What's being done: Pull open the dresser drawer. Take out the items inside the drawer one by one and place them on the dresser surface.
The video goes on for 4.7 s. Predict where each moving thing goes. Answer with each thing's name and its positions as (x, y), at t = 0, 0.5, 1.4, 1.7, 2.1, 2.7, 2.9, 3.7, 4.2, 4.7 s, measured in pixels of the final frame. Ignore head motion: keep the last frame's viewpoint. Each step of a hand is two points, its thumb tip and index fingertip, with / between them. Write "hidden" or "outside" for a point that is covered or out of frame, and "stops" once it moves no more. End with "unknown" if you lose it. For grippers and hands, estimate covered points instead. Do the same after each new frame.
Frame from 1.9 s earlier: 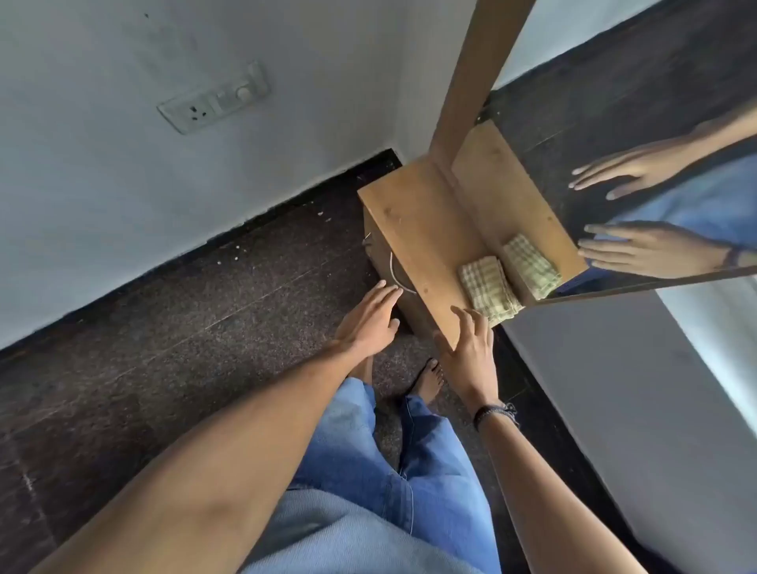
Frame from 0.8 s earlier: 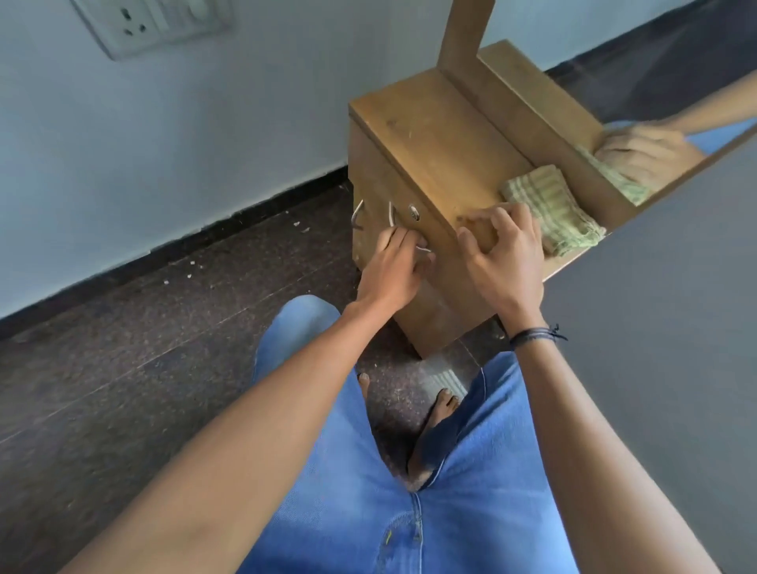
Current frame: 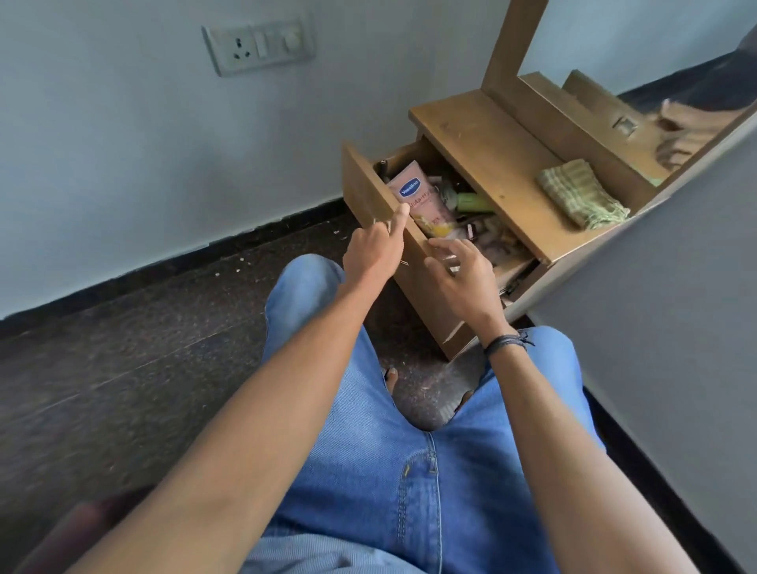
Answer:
wooden dresser drawer: (426, 231) (411, 244) (403, 244) (404, 245) (407, 239) stops
clear plastic box: (491, 240) (491, 240) (491, 240) (491, 240) (491, 240) (491, 240) (491, 240) (470, 240) (468, 232) (470, 231)
left hand: (400, 205)/(392, 237) (373, 226)/(375, 210) (391, 242)/(384, 229) (392, 247)/(388, 235) (406, 239)/(412, 236) (448, 245)/(432, 241) (452, 249)/(438, 242) (444, 253)/(445, 232) (440, 235)/(453, 220) (452, 237)/(455, 213)
right hand: (428, 258)/(429, 241) (401, 288)/(394, 280) (406, 303)/(388, 293) (402, 294)/(387, 289) (430, 285)/(417, 283) (452, 277)/(447, 278) (452, 273)/(446, 275) (468, 274)/(460, 272) (469, 274)/(465, 266) (468, 270)/(465, 264)

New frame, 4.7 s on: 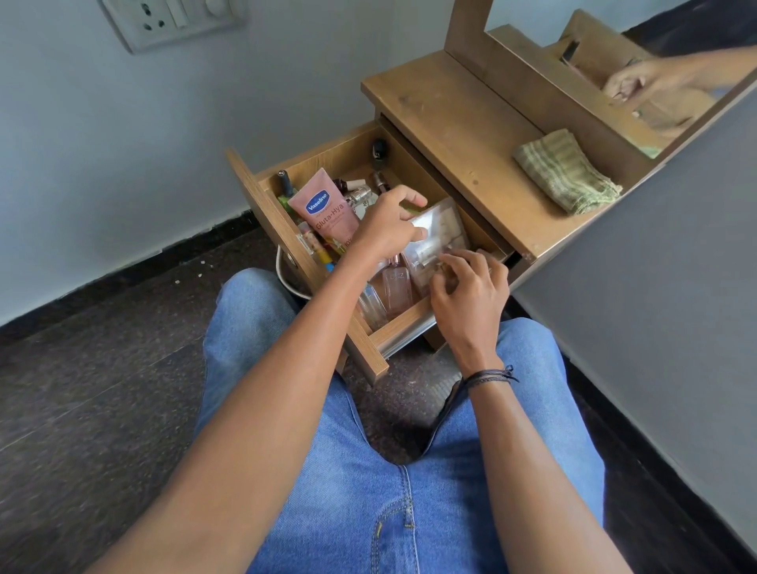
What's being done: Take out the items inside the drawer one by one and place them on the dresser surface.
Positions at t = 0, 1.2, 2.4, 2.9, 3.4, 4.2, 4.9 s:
clear plastic box: (435, 240) (389, 190) (442, 78) stops
pink perfume bottle: (396, 288) (396, 288) (396, 288) (396, 288) (396, 288) (396, 288) (391, 271)
left hand: (422, 233)/(423, 205) (361, 163)/(363, 151) (389, 186)/(386, 181) (360, 176)/(365, 168) (365, 191)/(375, 173) (375, 198)/(380, 186) (377, 208)/(379, 188)
right hand: (443, 271)/(439, 262) (381, 238)/(407, 180) (432, 101)/(458, 78) (434, 99)/(459, 78) (419, 136)/(422, 129) (391, 250)/(390, 246) (386, 271)/(394, 243)

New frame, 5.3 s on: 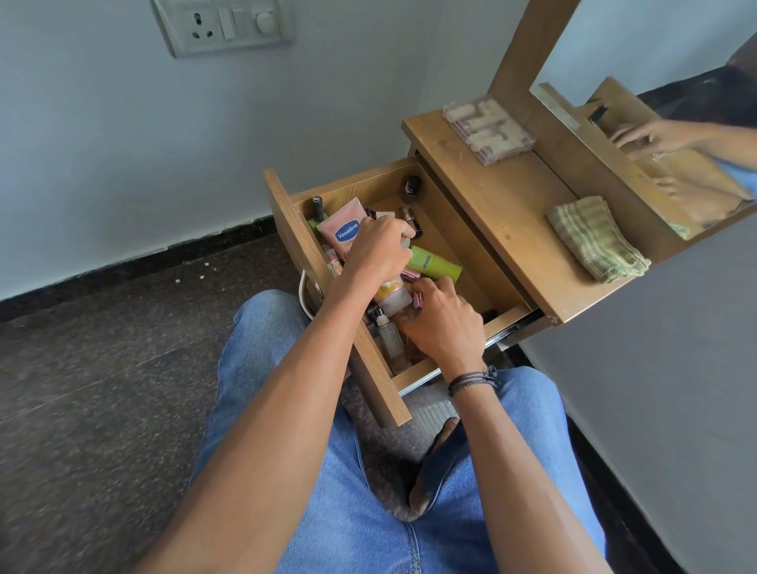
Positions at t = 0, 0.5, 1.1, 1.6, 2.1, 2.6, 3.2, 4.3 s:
pink perfume bottle: (414, 315) (424, 303) (483, 212) (523, 156) (536, 151) (544, 142) (541, 132) (529, 141)
right hand: (403, 309)/(417, 285) (415, 303)/(430, 279) (478, 207)/(521, 176) (517, 158)/(555, 130) (514, 170)/(557, 142) (523, 168)/(550, 154) (524, 161)/(517, 163) (511, 159)/(532, 143)

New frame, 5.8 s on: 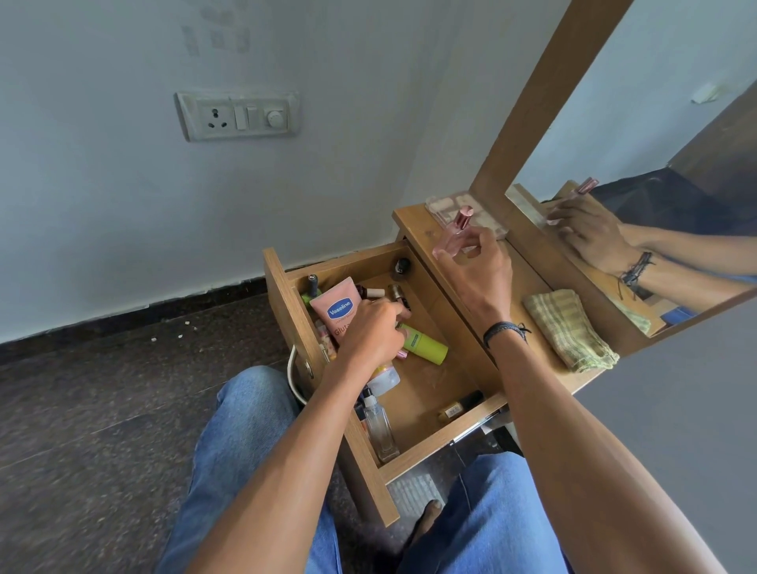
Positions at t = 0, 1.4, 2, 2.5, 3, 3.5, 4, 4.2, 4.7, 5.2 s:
pink Vaseline tube: (344, 317) (416, 322) (464, 338) (455, 305) (541, 210) (481, 206) stops
left hand: (403, 327)/(407, 307) (392, 282)/(395, 279) (470, 360)/(472, 307) (452, 321)/(456, 291) (424, 335)/(421, 308) (417, 347)/(418, 314) (414, 350)/(418, 317) (396, 349)/(413, 316) (389, 347)/(408, 315) (374, 339)/(395, 313)
right hand: (439, 251)/(457, 240) (414, 350)/(440, 318) (486, 294)/(507, 288) (458, 361)/(486, 315) (529, 254)/(562, 248) (476, 232)/(499, 226) (501, 240)/(509, 238) (470, 292)/(465, 289) (415, 361)/(418, 334) (414, 355)/(429, 335)

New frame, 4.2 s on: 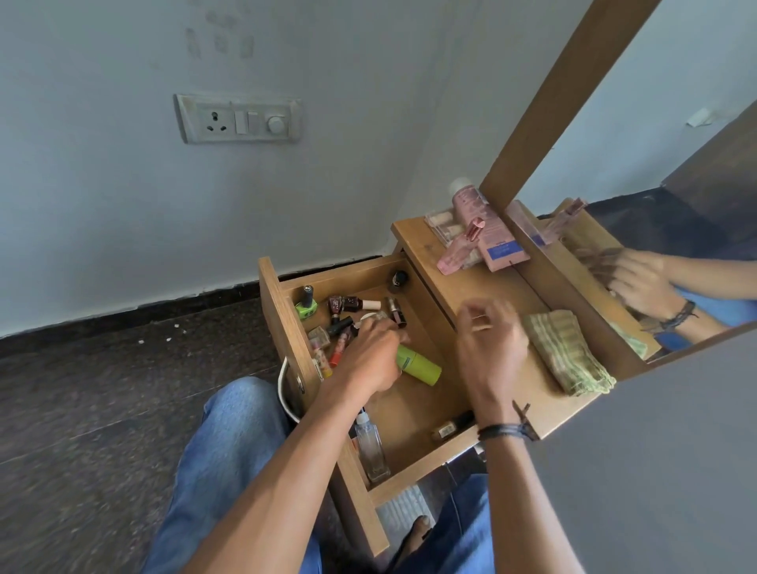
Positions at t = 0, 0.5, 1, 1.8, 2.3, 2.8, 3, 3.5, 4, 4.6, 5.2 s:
lime green bottle: (418, 366) (409, 364) (420, 366) (485, 261) stops
small round white jar: (370, 322) (370, 322) (374, 322) (375, 322) (377, 323) (377, 333) (377, 334) (395, 348) (502, 312) (509, 276) (509, 276)
left hand: (390, 365)/(408, 331) (383, 362)/(403, 330) (368, 354)/(390, 328) (372, 357)/(390, 329) (372, 358)/(388, 334) (348, 323)/(368, 300) (351, 321)/(364, 293) (359, 334)/(365, 322) (374, 353)/(369, 335) (388, 350)/(369, 337) (394, 362)/(373, 357)
right hand: (467, 310)/(463, 307) (409, 377)/(412, 349) (408, 373)/(424, 352) (474, 286)/(508, 262) (475, 289)/(470, 279) (379, 360)/(388, 341) (371, 349)/(383, 318) (375, 355)/(401, 337) (485, 317)/(511, 310) (500, 308)/(495, 305) (483, 320)/(473, 312)

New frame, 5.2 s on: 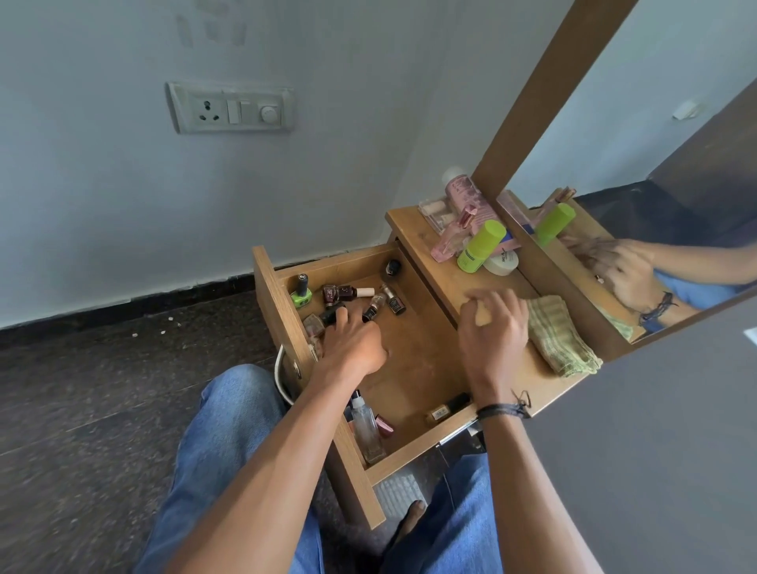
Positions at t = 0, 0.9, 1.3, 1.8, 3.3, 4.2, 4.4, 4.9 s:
glitter nail polish with black cap: (374, 307) (380, 319) (425, 283) (461, 258) stops
pale lavender nail polish with black cap: hidden hidden hidden hidden (463, 292) (471, 268) stops
left hand: (390, 348)/(370, 343) (355, 321)/(357, 308) (360, 334)/(370, 322) (356, 369)/(365, 349) (393, 334)/(405, 308) (367, 432)/(385, 423) (362, 435)/(383, 426) (376, 421)/(391, 404)
right hand: (477, 305)/(467, 297) (384, 328)/(376, 314) (415, 293)/(429, 284) (451, 266)/(461, 265) (459, 292)/(470, 289) (457, 301)/(453, 297) (397, 312)/(400, 299) (392, 318)/(391, 303)

